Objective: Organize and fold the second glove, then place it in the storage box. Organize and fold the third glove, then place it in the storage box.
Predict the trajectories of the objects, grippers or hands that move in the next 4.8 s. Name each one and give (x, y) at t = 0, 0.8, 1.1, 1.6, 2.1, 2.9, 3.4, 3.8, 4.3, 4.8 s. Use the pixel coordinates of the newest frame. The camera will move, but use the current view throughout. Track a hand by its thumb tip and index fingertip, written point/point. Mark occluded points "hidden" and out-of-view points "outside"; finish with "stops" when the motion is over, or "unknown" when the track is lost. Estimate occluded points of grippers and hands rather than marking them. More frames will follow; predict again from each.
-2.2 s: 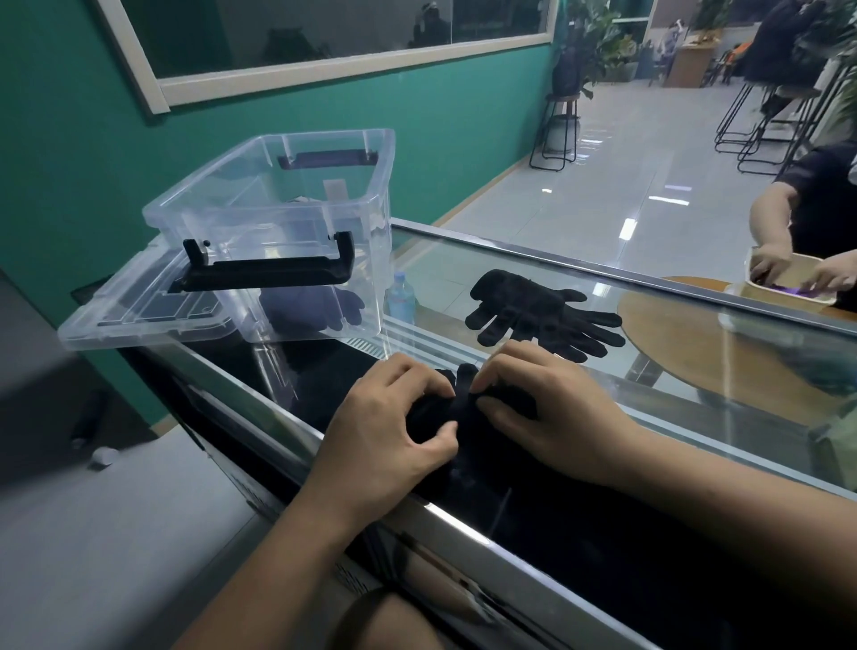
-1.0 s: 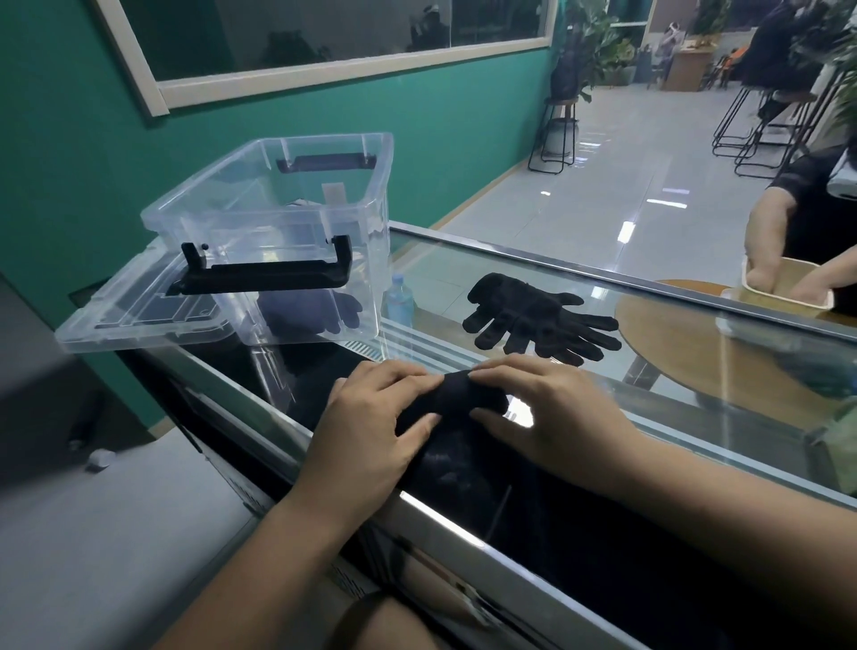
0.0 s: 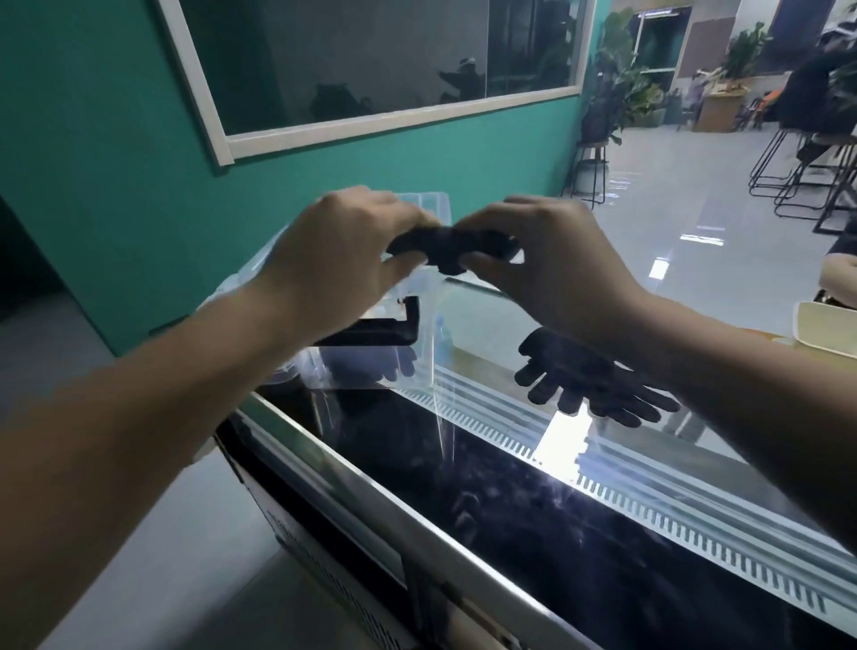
black knit gloves: (451, 245) (360, 313) (360, 313) hidden hidden hidden hidden hidden hidden hidden
black knit glove: (573, 367) (573, 367) (573, 367) (573, 367) (573, 367) (542, 376) (533, 392) (518, 395) (504, 419) (519, 429)
black knit glove: (616, 387) (616, 387) (616, 387) (616, 387) (616, 387) (585, 399) (581, 405) (581, 400) (569, 380) (584, 377)
left hand: (412, 247)/(428, 216) (346, 253)/(349, 231) (365, 225)/(367, 224) (486, 268)/(503, 258) (534, 388)/(533, 380) (506, 360)/(498, 339) (516, 378)/(514, 359) (507, 362)/(493, 350) (484, 400)/(457, 368) (499, 424)/(509, 421)
right hand: (474, 255)/(460, 233) (382, 243)/(385, 229) (414, 219)/(409, 222) (553, 313)/(547, 308) (580, 388)/(594, 359) (575, 380)/(572, 377) (573, 380)/(573, 378) (576, 372)/(575, 373) (581, 378)/(575, 367) (547, 439)/(533, 436)

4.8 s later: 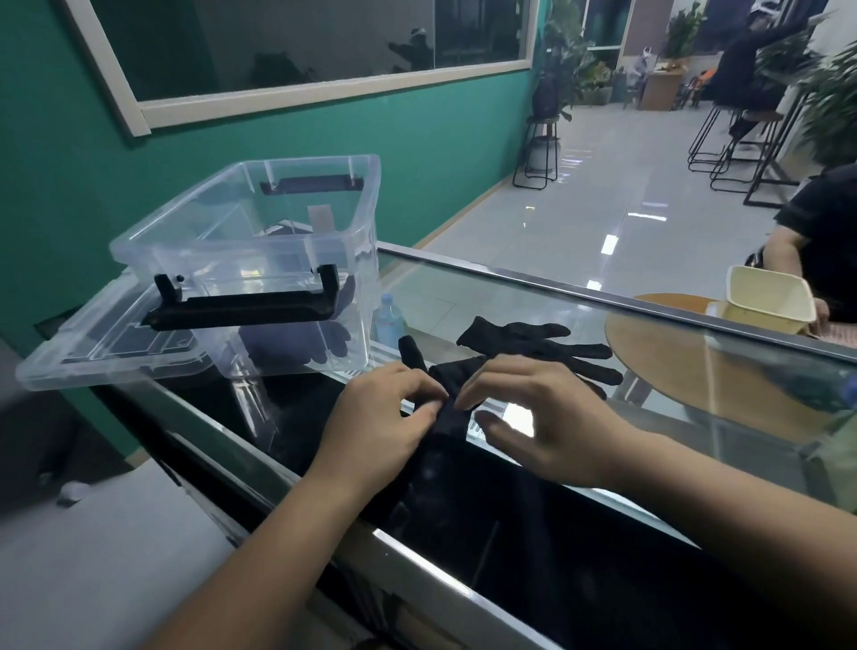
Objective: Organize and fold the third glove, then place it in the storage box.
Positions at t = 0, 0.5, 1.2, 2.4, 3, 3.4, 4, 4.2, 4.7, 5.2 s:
black knit glove: (446, 405) (449, 405) (467, 409) (462, 431) stops
black knit glove: (525, 347) (525, 347) (512, 339) (514, 332) (462, 362) (451, 348) (467, 390) (464, 399) (462, 408) (459, 414)
left hand: (436, 401)/(446, 397) (438, 417)/(449, 412) (457, 429)/(465, 387) (442, 406)/(448, 369) (424, 369)/(429, 354) (424, 354)/(431, 337) (442, 430)/(453, 416) (447, 449)/(458, 432) (472, 464)/(457, 454) (459, 454)/(464, 415)
right hand: (483, 413)/(468, 411) (477, 397)/(466, 359) (526, 352)/(520, 336) (524, 333)/(523, 334) (481, 363)/(482, 356) (481, 343)/(449, 396) (516, 297)/(448, 336) (511, 308)/(456, 351) (501, 320)/(452, 352) (506, 322)/(489, 322)

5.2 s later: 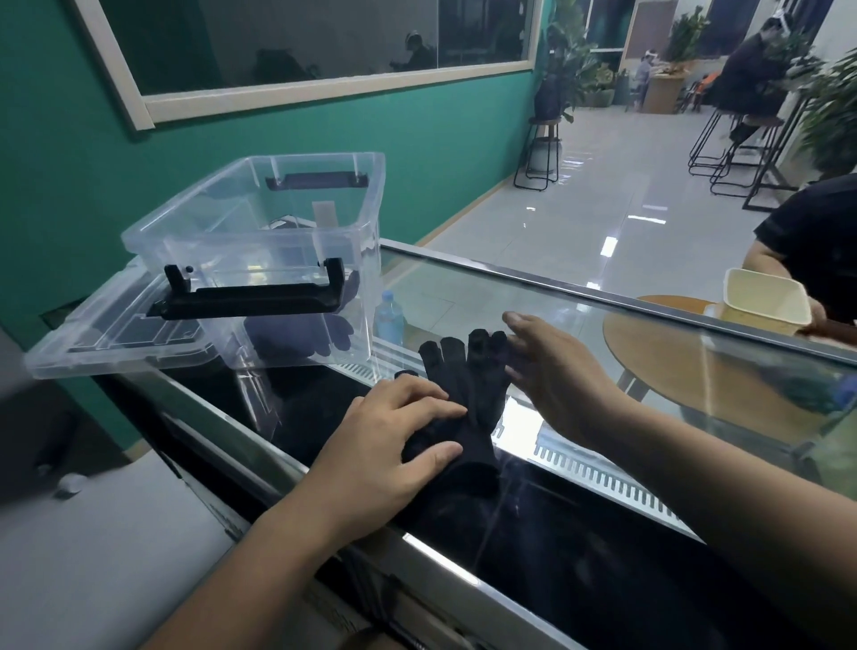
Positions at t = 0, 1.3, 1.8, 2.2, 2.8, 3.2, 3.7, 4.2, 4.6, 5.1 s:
black knit glove: (466, 414) (466, 414) (454, 408) (451, 408) (447, 412) (446, 417) (447, 402) (448, 397) stops
black knit glove: (466, 405) (466, 405) (455, 403) (452, 404) (450, 408) (449, 413) (448, 400) (449, 395) stops
left hand: (460, 444)/(465, 408) (466, 485)/(464, 454) (449, 438)/(441, 434) (436, 421)/(440, 417) (438, 416)/(431, 413) (454, 449)/(447, 422) (424, 401)/(433, 403) (426, 382)/(418, 375) (424, 391)/(436, 387) (440, 412)/(442, 383)
right hand: (507, 318)/(490, 318) (476, 400)/(475, 396) (472, 450)/(461, 427) (458, 411)/(468, 419) (473, 416)/(478, 406) (471, 443)/(461, 424) (471, 406)/(472, 398) (475, 389)/(492, 400) (477, 394)/(470, 390) (472, 415)/(466, 392)

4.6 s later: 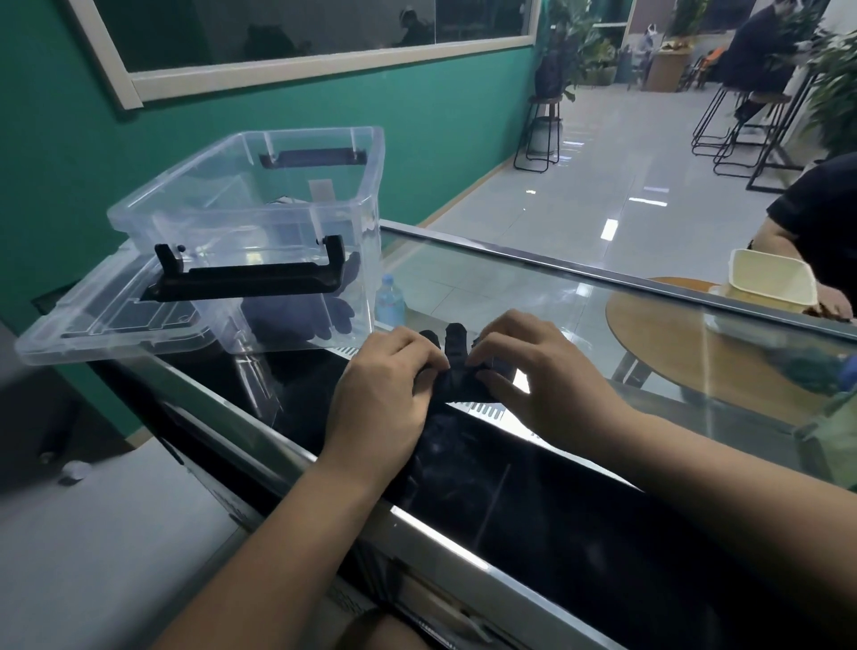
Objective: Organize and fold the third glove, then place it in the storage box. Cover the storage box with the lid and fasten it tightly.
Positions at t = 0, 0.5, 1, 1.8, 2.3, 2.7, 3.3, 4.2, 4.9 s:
black knit glove: (457, 378) (460, 377) (458, 376) (463, 370) (462, 356) (398, 147) (250, 144) (283, 255) hidden
black knit glove: (457, 377) (460, 376) (458, 376) (463, 370) (462, 356) (398, 147) (250, 144) (283, 255) hidden
clear plastic lid with black handle: (122, 303) (122, 303) (122, 303) (122, 303) (122, 303) (122, 303) (122, 303) (122, 303) (121, 279)
left hand: (428, 373)/(441, 370) (446, 394)/(447, 365) (433, 359)/(428, 353) (443, 386)/(450, 353) (438, 362)/(448, 333) (361, 166)/(376, 124) (220, 149)/(244, 132) (125, 164)/(134, 169) (170, 295)/(157, 291)
right hand: (483, 376)/(476, 372) (479, 398)/(472, 375) (488, 367)/(486, 359) (478, 394)/(477, 365) (478, 374)/(478, 350) (419, 174)/(421, 144) (273, 154)/(281, 148) (342, 140)/(352, 143) (398, 322)/(416, 304)

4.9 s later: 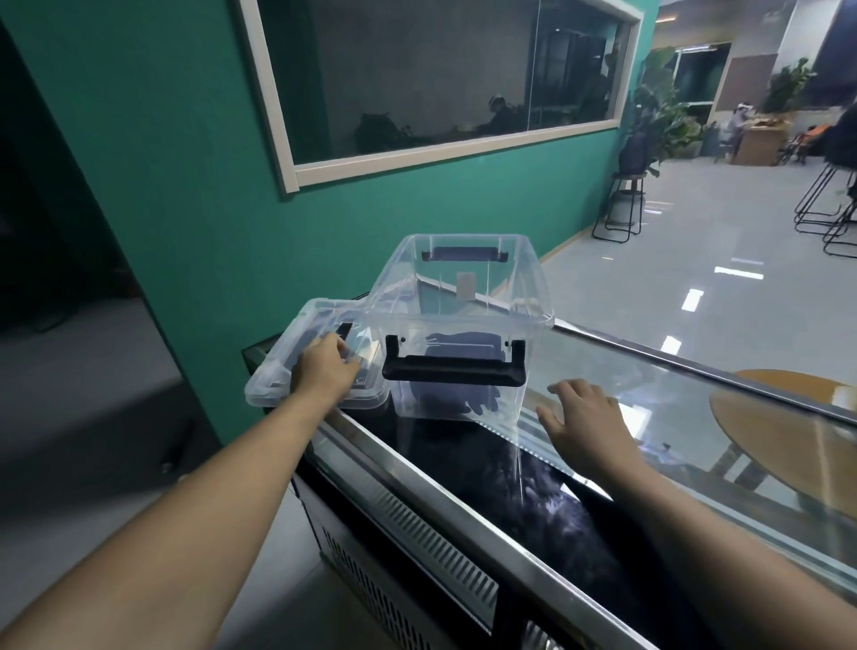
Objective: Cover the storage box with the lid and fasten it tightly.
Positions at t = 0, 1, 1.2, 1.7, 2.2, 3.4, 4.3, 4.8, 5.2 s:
clear plastic lid with black handle: (328, 348) (326, 349) (313, 327) (284, 257) (411, 256) (462, 270) (476, 284) (489, 287) (481, 290)
clear plastic storage box with black latches: (459, 332) (459, 332) (459, 332) (459, 332) (459, 332) (459, 332) (471, 355) (486, 362) (485, 366)
left hand: (353, 361)/(345, 357) (342, 343)/(318, 353) (325, 323)/(300, 336) (293, 249)/(250, 258) (418, 241)/(384, 242) (472, 257)/(449, 263) (467, 271)/(492, 273) (473, 281)/(493, 250) (361, 283)/(351, 298)
right hand: (542, 407)/(553, 390) (543, 408)/(552, 393) (543, 408)/(551, 394) (543, 408)/(552, 397) (544, 407)/(551, 395) (546, 407)/(551, 396) (591, 361)/(582, 366) (656, 294)/(609, 334) (623, 277)/(595, 312)

